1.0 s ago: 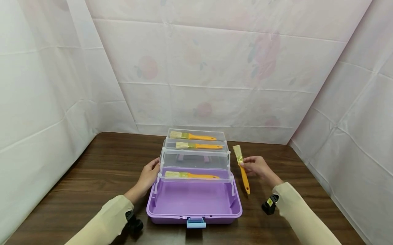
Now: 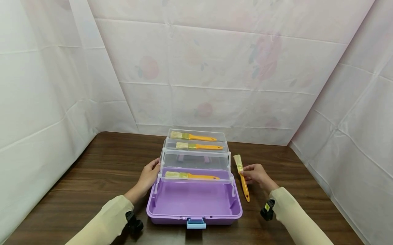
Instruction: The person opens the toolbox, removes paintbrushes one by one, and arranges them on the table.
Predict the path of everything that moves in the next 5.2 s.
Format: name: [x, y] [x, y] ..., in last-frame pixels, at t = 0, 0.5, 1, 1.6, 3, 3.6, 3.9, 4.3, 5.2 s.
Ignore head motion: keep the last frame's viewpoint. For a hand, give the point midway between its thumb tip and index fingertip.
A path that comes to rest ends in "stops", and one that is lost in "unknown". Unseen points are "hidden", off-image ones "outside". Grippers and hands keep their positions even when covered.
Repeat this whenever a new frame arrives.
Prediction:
right hand: [237, 173] [236, 174] [236, 175] [235, 176] [235, 177] [236, 177] [237, 176] [239, 173] [234, 166]

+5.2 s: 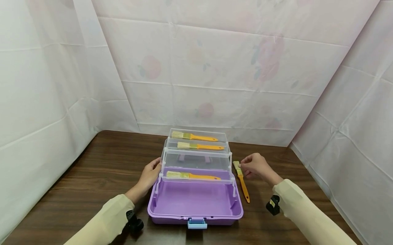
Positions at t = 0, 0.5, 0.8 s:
right hand: [235, 166] [227, 164] [220, 163]

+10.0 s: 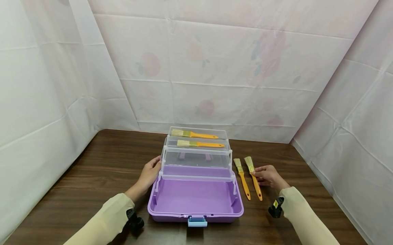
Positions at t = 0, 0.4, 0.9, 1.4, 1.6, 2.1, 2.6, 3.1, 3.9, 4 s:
right hand: [248, 174] [248, 174] [248, 174] [249, 175] [249, 175] [250, 175] [250, 176] [250, 175] [248, 161] [247, 159]

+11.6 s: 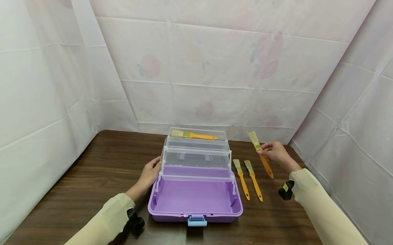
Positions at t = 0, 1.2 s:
orange-handled paintbrush: [262, 155] [268, 171]
right hand: [255, 151] [262, 167]

